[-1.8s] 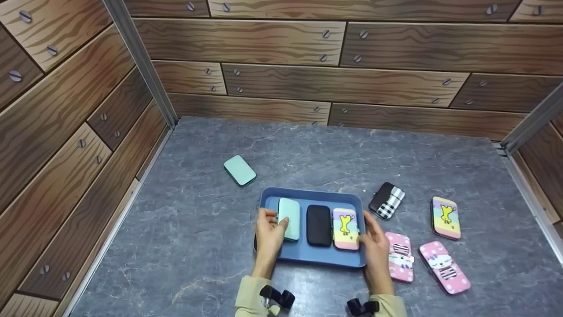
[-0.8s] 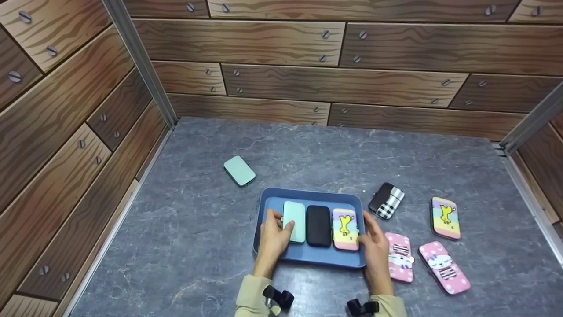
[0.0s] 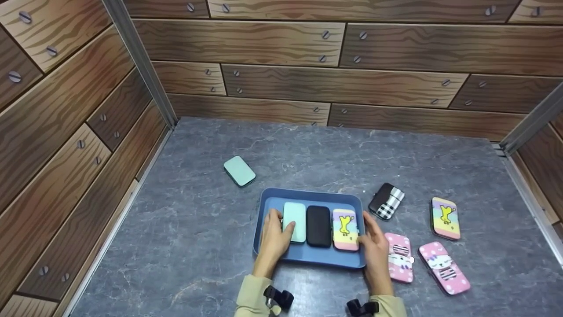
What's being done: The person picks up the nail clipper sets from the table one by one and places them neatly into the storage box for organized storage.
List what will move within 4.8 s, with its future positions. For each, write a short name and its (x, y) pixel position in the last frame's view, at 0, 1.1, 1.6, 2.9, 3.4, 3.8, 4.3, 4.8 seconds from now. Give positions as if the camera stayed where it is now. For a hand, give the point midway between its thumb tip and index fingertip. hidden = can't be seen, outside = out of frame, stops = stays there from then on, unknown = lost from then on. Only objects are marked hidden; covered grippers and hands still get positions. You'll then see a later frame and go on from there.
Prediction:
left hand: (296, 223) (296, 224) (296, 224) (290, 214) (287, 209) (281, 205) (273, 203) (266, 200)

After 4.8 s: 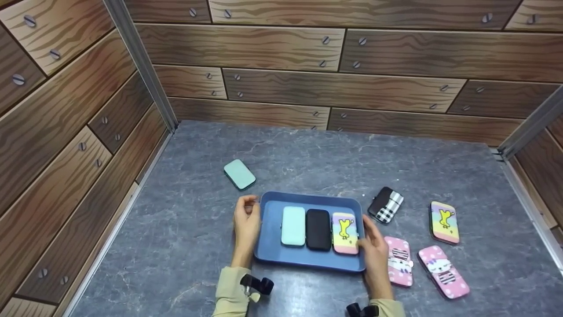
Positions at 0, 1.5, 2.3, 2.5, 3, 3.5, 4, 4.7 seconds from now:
left hand: (266, 204) (244, 197) (246, 194) (245, 193) (245, 192) (248, 190) (251, 188) (251, 185)

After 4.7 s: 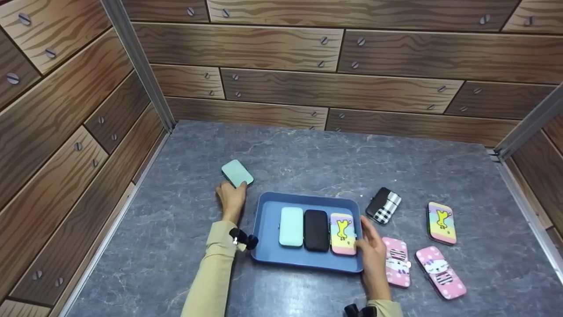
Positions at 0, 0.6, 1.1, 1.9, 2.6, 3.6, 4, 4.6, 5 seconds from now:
mint green nail clipper case: (238, 173) (237, 173) (238, 172) (239, 171) (236, 174) (234, 181) (235, 181) (234, 184) (233, 186)
left hand: (249, 186) (248, 188) (246, 189) (247, 188) (248, 188) (242, 190) (243, 191) (240, 192) (240, 195)

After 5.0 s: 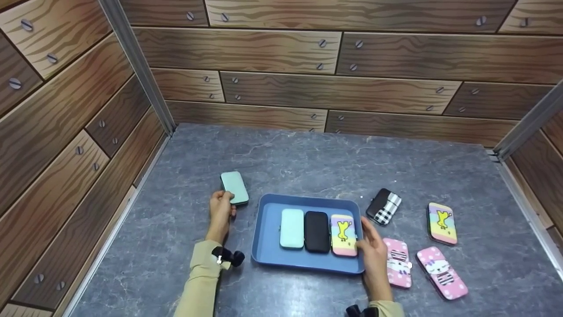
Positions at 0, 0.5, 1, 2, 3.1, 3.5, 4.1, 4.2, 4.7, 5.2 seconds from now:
mint green nail clipper case: (234, 188) (237, 193) (245, 199) (249, 202) (263, 214) (265, 216) (269, 219) stops
left hand: (240, 197) (244, 202) (250, 210) (253, 212) (266, 222) (267, 223) (275, 225) stops

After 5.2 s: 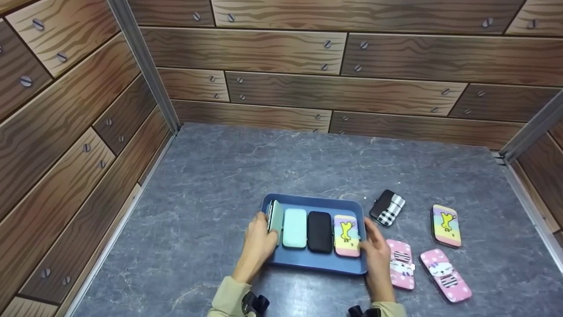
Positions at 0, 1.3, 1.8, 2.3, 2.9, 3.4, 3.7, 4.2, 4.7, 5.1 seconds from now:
left hand: (279, 228) (275, 228) (278, 232) (279, 230) (279, 229) (281, 231) (278, 234) (271, 227) (271, 218) (271, 216)

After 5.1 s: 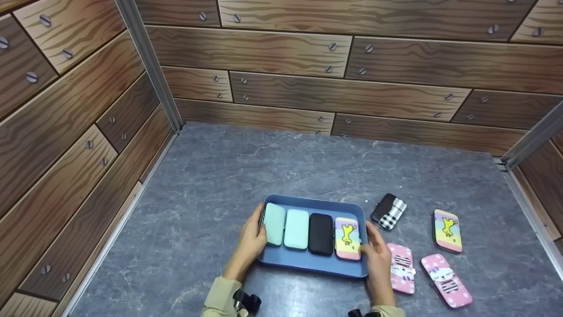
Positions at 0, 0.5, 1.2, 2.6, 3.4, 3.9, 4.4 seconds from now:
right hand: (370, 236) (370, 236) (369, 236) (390, 246) (402, 258) (401, 261) (404, 261)

